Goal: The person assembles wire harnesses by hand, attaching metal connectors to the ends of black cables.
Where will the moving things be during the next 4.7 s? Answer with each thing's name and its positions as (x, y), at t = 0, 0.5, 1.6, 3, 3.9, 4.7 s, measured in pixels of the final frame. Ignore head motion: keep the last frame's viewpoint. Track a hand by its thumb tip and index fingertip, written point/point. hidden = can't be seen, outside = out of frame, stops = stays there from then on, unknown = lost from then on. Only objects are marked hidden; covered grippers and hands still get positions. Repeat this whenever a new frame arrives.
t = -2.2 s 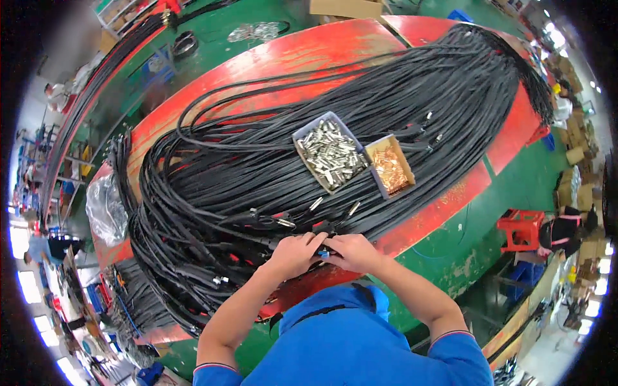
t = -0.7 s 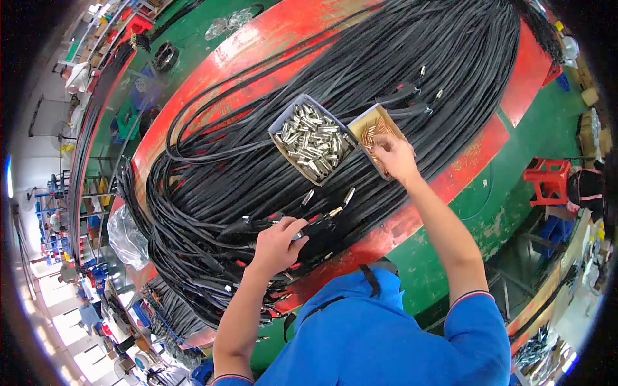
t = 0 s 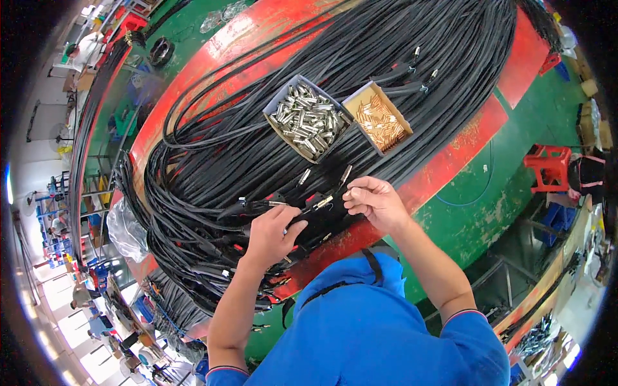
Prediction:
black cable with torch handle: (275, 230) (272, 242) (270, 245) stops
copper contact tip: (346, 192) (340, 214) (330, 221) (328, 222) stops
left hand: (304, 224)/(299, 214) (303, 239)/(299, 228) (299, 245)/(297, 233) (298, 246)/(296, 234) (301, 248)/(299, 237) (303, 247)/(299, 237)
right hand: (358, 190)/(351, 185) (348, 213)/(342, 207) (337, 221)/(335, 216) (336, 221)/(332, 219) (338, 226)/(337, 221) (335, 220)/(347, 224)

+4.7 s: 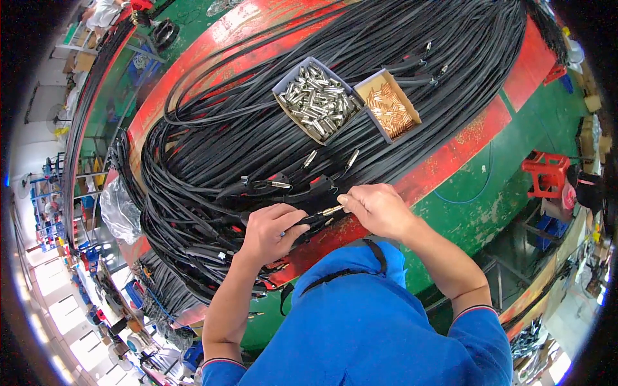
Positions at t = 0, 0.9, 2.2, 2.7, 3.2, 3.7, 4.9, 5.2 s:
right hand: (344, 201)/(355, 206) (342, 194)/(354, 204) (347, 200)/(342, 189) (346, 203)/(343, 198) (343, 199)/(352, 208) (345, 198)/(350, 204) (344, 196)/(353, 213) (346, 203)/(349, 201)

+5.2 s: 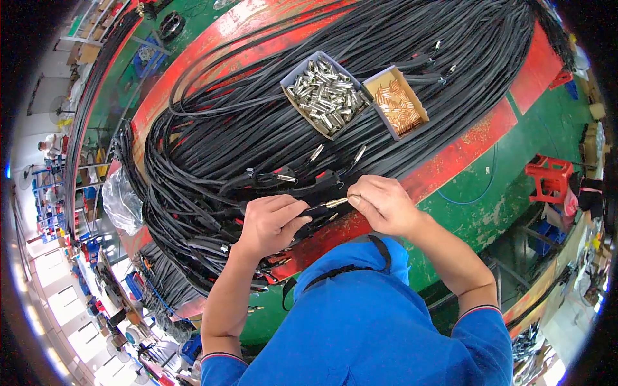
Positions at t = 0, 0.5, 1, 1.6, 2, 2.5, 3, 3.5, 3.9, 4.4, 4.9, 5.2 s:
black cable with torch handle: (274, 220) (277, 219) (266, 218) (244, 241) (247, 239) (269, 221) (267, 215) (272, 208) (270, 214) (266, 216) stops
copper contact tip: (343, 201) (346, 200) (338, 193) (298, 225) (298, 220) (336, 195) (335, 182) (342, 177) (342, 181) (339, 184) stops
silver metal nozzle: hidden hidden hidden hidden hidden hidden (331, 105) (358, 165) (368, 171) (371, 165) (363, 170) (354, 183)
left hand: (310, 219)/(307, 208) (314, 219)/(310, 207) (302, 217)/(299, 206) (280, 239)/(271, 226) (282, 237)/(274, 223) (301, 219)/(298, 206) (302, 210)/(295, 199) (305, 208)/(299, 195) (304, 211)/(297, 199) (302, 213)/(294, 202) stops
right hand: (353, 198)/(357, 196) (352, 194)/(357, 205) (357, 181)/(348, 190) (302, 237)/(289, 224) (304, 227)/(292, 220) (342, 120)/(343, 108) (332, 115)/(329, 105) (373, 151)/(359, 148) (380, 158)/(367, 159) (381, 153)/(363, 163) (376, 155)/(360, 164) (371, 168)/(359, 171)

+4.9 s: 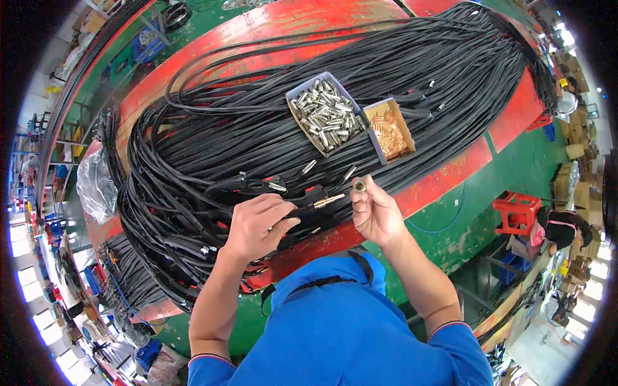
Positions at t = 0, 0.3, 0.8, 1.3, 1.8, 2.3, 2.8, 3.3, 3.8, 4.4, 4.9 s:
black cable with torch handle: (265, 220) (265, 220) (270, 224) (273, 226) (275, 227) (276, 226) (277, 223) (278, 227) (275, 225) (271, 224) (269, 223)
silver metal nozzle: (359, 186) (353, 196) (343, 209) (340, 213) (338, 214) (334, 214) stops
left hand: (298, 221)/(294, 209) (300, 222)/(295, 210) (304, 228)/(301, 215) (308, 230)/(304, 218) (306, 231)/(303, 219) (308, 229)/(302, 219) (309, 225)/(302, 219) (310, 232)/(307, 222) (307, 228)/(301, 220) stops
right hand: (373, 174)/(358, 181) (370, 184)/(358, 187) (347, 214)/(345, 203) (343, 222)/(343, 209) (340, 222)/(343, 218) (334, 211)/(340, 229) (332, 223)/(340, 209) (327, 223)/(338, 229) (339, 225)/(345, 212) (326, 211)/(338, 232) (333, 224)/(337, 211)

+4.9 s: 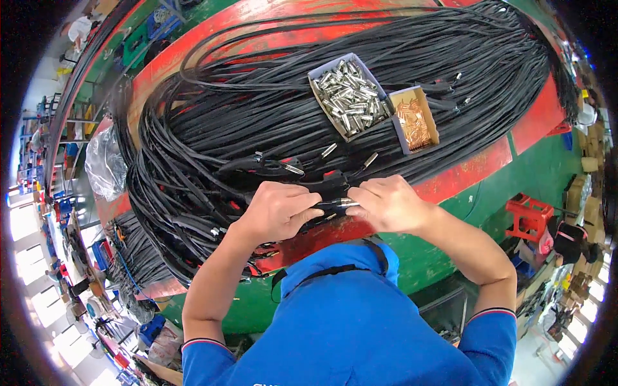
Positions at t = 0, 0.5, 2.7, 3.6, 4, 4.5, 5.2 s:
black cable with torch handle: (285, 207) (288, 206) (326, 161) stops
silver metal nozzle: (351, 203) (350, 199) (370, 158) stops
left hand: (322, 214)/(317, 204) (324, 211)/(318, 202) (264, 205)/(260, 195) (278, 206)/(264, 201) (275, 224)/(259, 210) (252, 243)/(251, 220) (241, 263)/(242, 238)
right hand: (352, 214)/(359, 200) (350, 197)/(355, 209) (358, 160)/(358, 172) (353, 196)/(351, 199) (316, 205)/(316, 206) (281, 228)/(281, 224) (253, 221)/(263, 215)

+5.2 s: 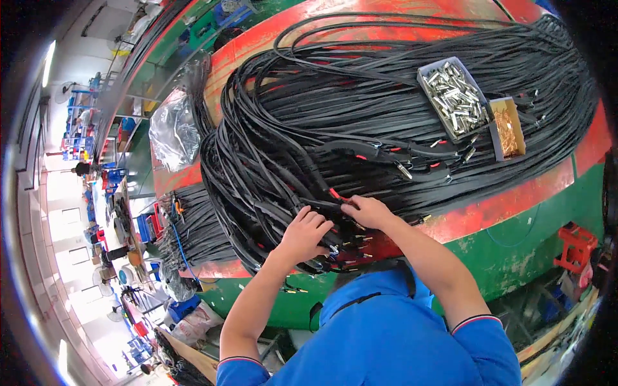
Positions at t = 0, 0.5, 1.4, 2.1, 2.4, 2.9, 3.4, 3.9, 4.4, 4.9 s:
black cable with torch handle: hidden (323, 227) (332, 212) (359, 155) (353, 160) (358, 159) (358, 158) (358, 162) (343, 177) (343, 178)
copper contact tip: hidden hidden hidden hidden hidden hidden (491, 129) (433, 164) (416, 167) (409, 169)
left hand: (327, 252)/(335, 225) (342, 240)/(339, 222) (348, 223)/(346, 215) (379, 168)/(380, 141) (369, 175)/(372, 148) (372, 172)/(382, 146) (375, 171)/(383, 156) (381, 177)/(382, 160) (363, 188)/(367, 172) (365, 189)/(369, 171)
right hand: (346, 210)/(355, 205) (357, 229)/(361, 220) (373, 189)/(378, 186) (442, 150)/(440, 145) (506, 133)/(508, 131) (497, 126)/(497, 122) (491, 130)/(490, 130) (440, 167)/(435, 162) (422, 169)/(419, 165) (418, 171)/(416, 163)

